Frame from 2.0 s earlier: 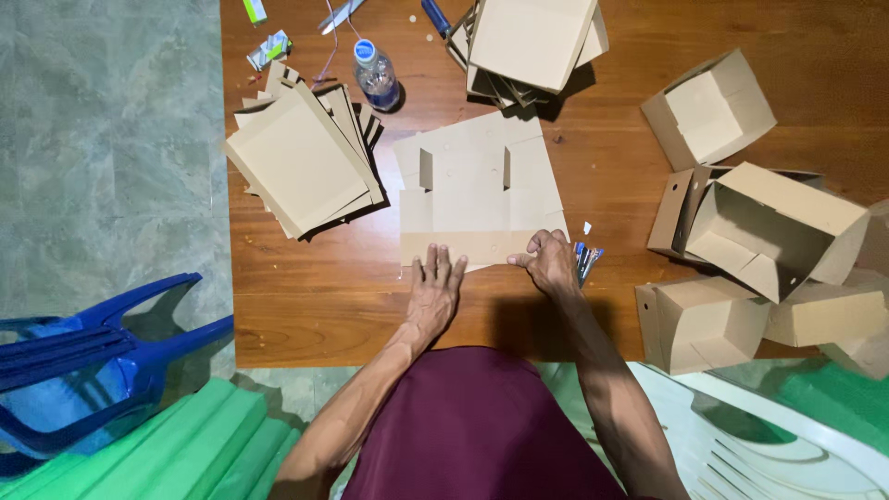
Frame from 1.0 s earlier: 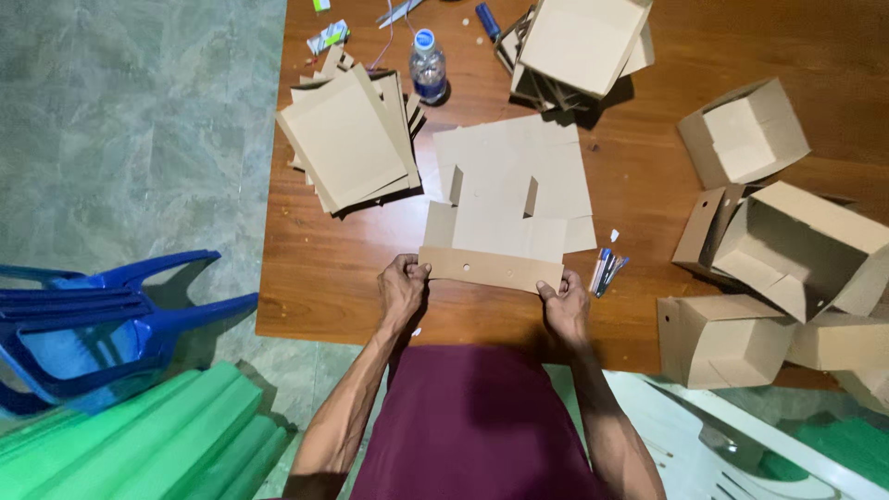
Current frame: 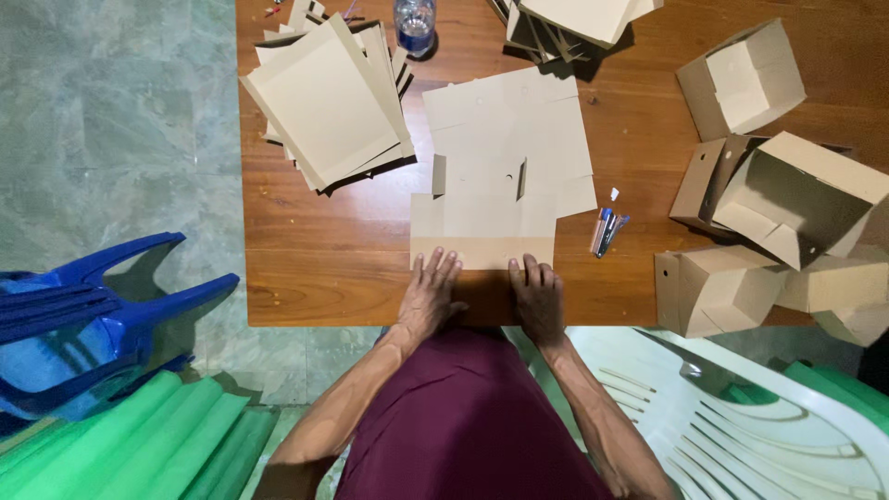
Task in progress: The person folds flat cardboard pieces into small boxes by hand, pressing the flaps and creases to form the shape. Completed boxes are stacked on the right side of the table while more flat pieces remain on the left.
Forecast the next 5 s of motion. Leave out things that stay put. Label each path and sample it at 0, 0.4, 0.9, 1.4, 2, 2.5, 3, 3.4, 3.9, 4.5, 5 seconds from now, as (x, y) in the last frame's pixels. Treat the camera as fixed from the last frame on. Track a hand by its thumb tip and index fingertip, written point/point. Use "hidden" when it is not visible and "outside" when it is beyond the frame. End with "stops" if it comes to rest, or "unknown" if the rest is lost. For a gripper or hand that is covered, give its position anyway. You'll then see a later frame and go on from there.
brown cardboard box blank with punched holes: (482, 215) (484, 217) (480, 223) (480, 213) (476, 229) (470, 243) (469, 247) (473, 257) (476, 270) (478, 288) (476, 281)
left hand: (466, 308)/(456, 261) (460, 304)/(444, 263) (456, 222)/(456, 208) (425, 183)/(427, 168) (436, 192)/(437, 182) (429, 202)/(435, 197) (427, 205)/(428, 203) (430, 218)/(423, 219) (438, 234)/(438, 231) (446, 266)/(444, 260) (445, 279)/(445, 248)
right hand: (519, 288)/(514, 261) (528, 284)/(522, 263) (508, 188)/(547, 166) (550, 184)/(552, 152) (503, 213)/(507, 178) (513, 224)/(509, 194) (515, 212)/(515, 214) (521, 229)/(506, 221) (519, 233)/(502, 230) (516, 270)/(502, 253) (514, 278)/(504, 254)

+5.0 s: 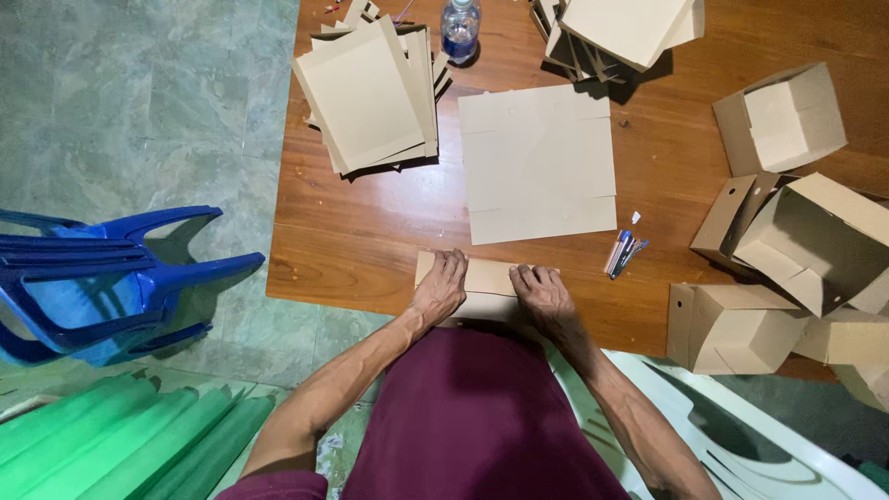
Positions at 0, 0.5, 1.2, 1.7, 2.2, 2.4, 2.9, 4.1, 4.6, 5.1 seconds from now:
brown cardboard box blank with punched holes: (486, 289) (488, 294) (489, 297) (488, 298) (483, 299) (483, 300) (487, 292) (518, 227) (485, 216) (366, 252)
left hand: (456, 283)/(460, 253) (466, 289)/(477, 259) (491, 306)/(489, 268) (489, 308)/(489, 262) (495, 315)/(492, 268) (492, 318)/(484, 263) (481, 296)/(456, 251) (461, 250)/(467, 247) (433, 257)/(439, 247) (375, 294)/(375, 287)
right hand: (524, 290)/(516, 265) (505, 295)/(503, 269) (501, 305)/(499, 272) (491, 299)/(497, 265) (513, 299)/(518, 267) (517, 304)/(529, 268) (543, 286)/(534, 255) (543, 269)/(564, 249) (539, 258)/(538, 236) (426, 240)/(421, 225)

